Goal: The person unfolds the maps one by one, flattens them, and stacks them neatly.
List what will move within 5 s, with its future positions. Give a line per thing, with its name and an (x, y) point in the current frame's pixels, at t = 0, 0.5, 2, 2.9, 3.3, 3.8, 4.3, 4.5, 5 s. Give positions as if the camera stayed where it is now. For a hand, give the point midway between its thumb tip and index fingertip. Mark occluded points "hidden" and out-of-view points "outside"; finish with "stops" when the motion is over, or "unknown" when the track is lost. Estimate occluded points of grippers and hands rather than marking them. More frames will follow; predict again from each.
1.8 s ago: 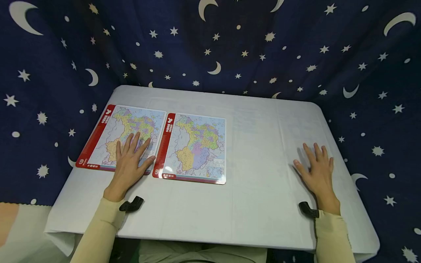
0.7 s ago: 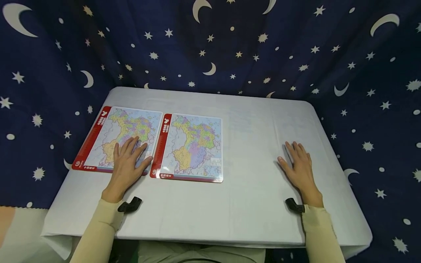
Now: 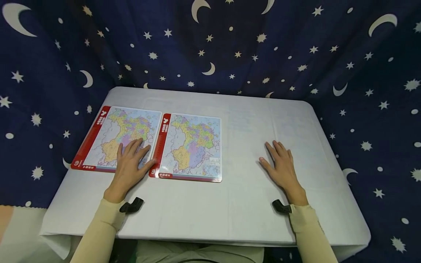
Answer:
left hand: (158, 154) (161, 156) (166, 157) stops
right hand: (271, 152) (262, 153) (237, 156) (227, 159) (225, 159) (224, 157) (226, 155) (226, 156) (224, 164)

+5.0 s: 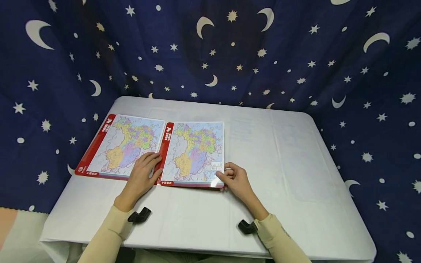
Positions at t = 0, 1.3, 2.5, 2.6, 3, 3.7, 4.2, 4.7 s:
folding laminated map with red border: (193, 155) (198, 152) (204, 150) (204, 150) (208, 148) (212, 146) (216, 147) (220, 147)
right hand: (226, 172) (235, 173) (245, 171) (245, 171) (252, 171) (265, 169) (273, 168) (277, 169)

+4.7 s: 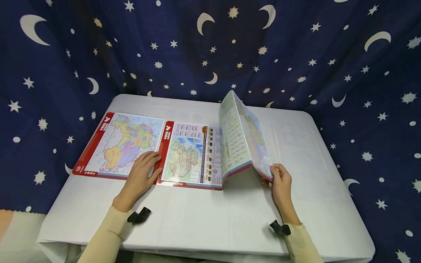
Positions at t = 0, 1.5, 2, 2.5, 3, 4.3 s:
folding laminated map with red border: (220, 146) (230, 147) (233, 148) (234, 148) (237, 149) (242, 150)
right hand: (278, 168) (296, 169) (304, 169) (309, 170) (315, 171) (326, 172)

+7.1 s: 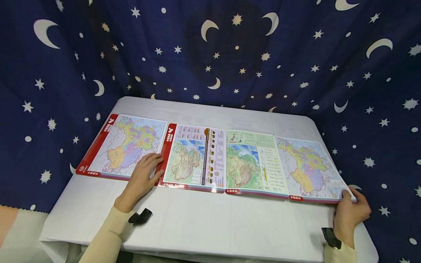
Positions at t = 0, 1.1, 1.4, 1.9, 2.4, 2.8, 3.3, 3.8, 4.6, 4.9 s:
right hand: (357, 190) (355, 193) (352, 191) (335, 178) (315, 170) (301, 166) (281, 161) (262, 159) (232, 158) (223, 159)

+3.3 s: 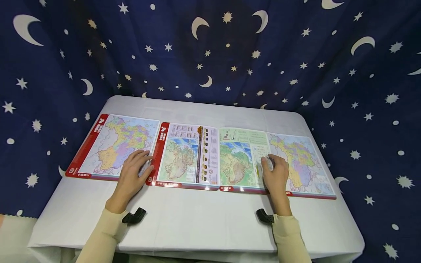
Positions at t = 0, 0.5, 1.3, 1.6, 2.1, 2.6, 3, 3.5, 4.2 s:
folding laminated map with red border: (115, 146) (115, 146) (115, 146) (115, 146) (115, 146) (115, 146) (115, 146) (118, 147) (126, 147)
left hand: (159, 162) (157, 162) (147, 159) (140, 158) (126, 157) (111, 154) (92, 154) (87, 154) (96, 156)
right hand: (273, 157) (255, 155) (225, 155) (217, 156) (201, 159) (186, 162) (176, 165) (164, 168) (156, 172)

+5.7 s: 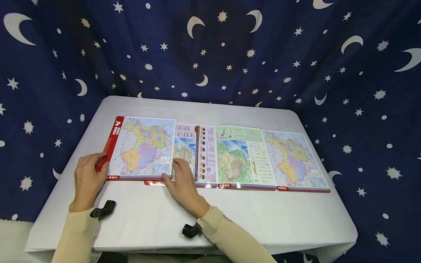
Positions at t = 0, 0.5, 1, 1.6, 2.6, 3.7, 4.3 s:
folding laminated map with red border: (138, 148) (143, 148) (146, 150) (152, 150) (160, 151) (166, 151) (171, 150)
left hand: (111, 159) (117, 158) (119, 157) (126, 160) (133, 160) (142, 161) (145, 162)
right hand: (173, 168) (179, 167) (181, 170) (188, 166) (195, 168) (202, 169) (205, 176)

